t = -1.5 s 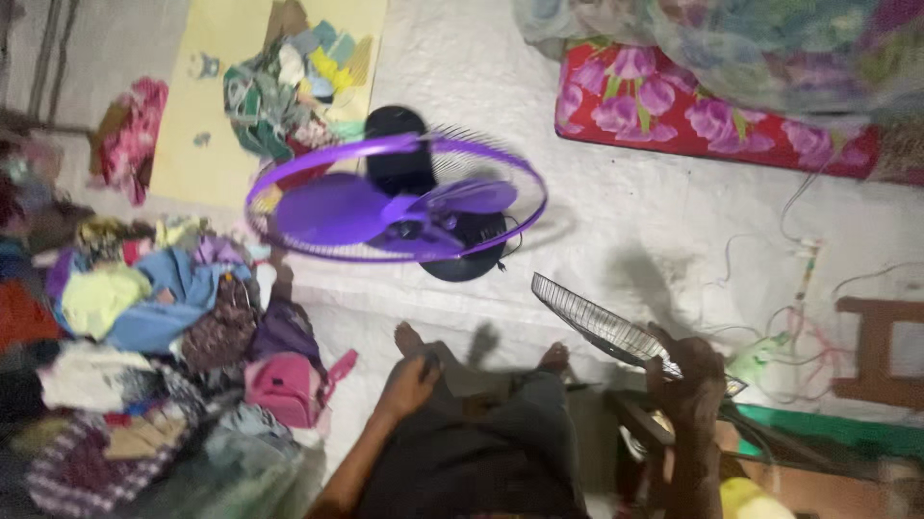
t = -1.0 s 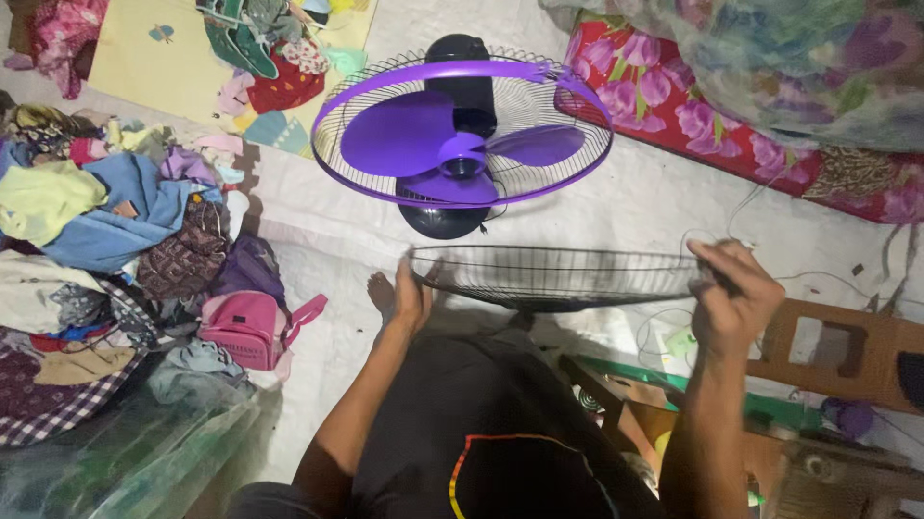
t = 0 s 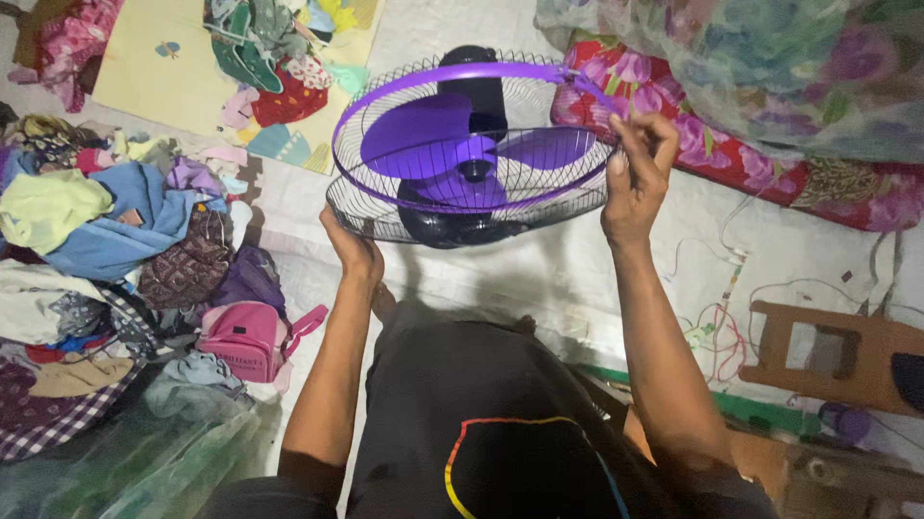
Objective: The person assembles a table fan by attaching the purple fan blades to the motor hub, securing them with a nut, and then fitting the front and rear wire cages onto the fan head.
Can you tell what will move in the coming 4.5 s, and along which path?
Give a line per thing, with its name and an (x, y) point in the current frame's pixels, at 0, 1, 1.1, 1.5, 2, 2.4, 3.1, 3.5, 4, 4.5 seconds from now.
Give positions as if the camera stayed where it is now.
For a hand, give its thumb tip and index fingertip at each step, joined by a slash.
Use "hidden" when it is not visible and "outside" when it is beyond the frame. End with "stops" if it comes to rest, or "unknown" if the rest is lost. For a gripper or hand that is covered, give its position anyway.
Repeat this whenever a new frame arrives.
black wire front fan cage: (474, 189) (474, 177) (476, 177) (478, 176) (478, 175) (479, 176) (479, 174) (483, 170) (486, 163) (486, 161)
left hand: (327, 205)/(347, 184) (334, 185)/(357, 165) (335, 185)/(357, 164) (336, 185)/(356, 165) (338, 186)/(359, 167) (339, 184)/(360, 165) (343, 179)/(364, 157) stops
right hand: (611, 159)/(614, 119) (612, 148)/(613, 106) (614, 150)/(614, 107) (614, 152)/(618, 109) (614, 153)/(617, 109) (613, 151)/(618, 109) (615, 148)/(621, 108) (634, 136)/(629, 100) (632, 123)/(632, 92) (632, 122)/(631, 96)

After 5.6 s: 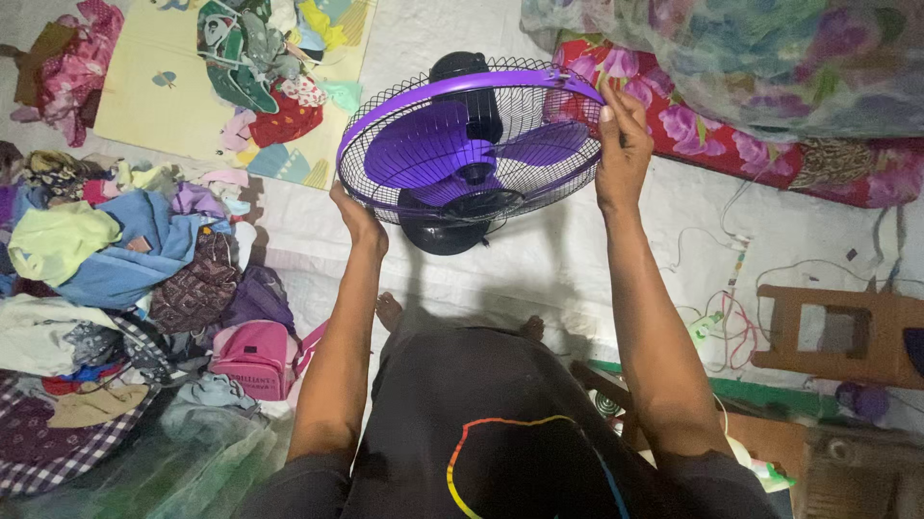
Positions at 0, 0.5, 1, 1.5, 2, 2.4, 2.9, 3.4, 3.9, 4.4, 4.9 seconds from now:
black wire front fan cage: (469, 159) (472, 153) (473, 154) (473, 153) (472, 154) (476, 157) (482, 160) (483, 161) (486, 161) (500, 160) (484, 161)
left hand: (334, 182)/(354, 167) (336, 182)/(352, 173) (329, 180)/(345, 175) (327, 172)/(350, 184) (330, 150)/(320, 159) (534, 106)/(521, 93) (555, 88)/(531, 85) (558, 85)/(533, 93) (563, 140)/(534, 118) (571, 155)/(524, 134) (499, 130)/(446, 137)
right hand: (604, 109)/(604, 82) (607, 109)/(608, 81) (607, 109)/(608, 81) (608, 112)/(609, 85) (604, 112)/(604, 85) (602, 117)/(604, 88) (599, 124)/(600, 97) (608, 128)/(600, 102) (627, 126)/(617, 104) (612, 177)/(638, 140) (573, 197)/(596, 143)

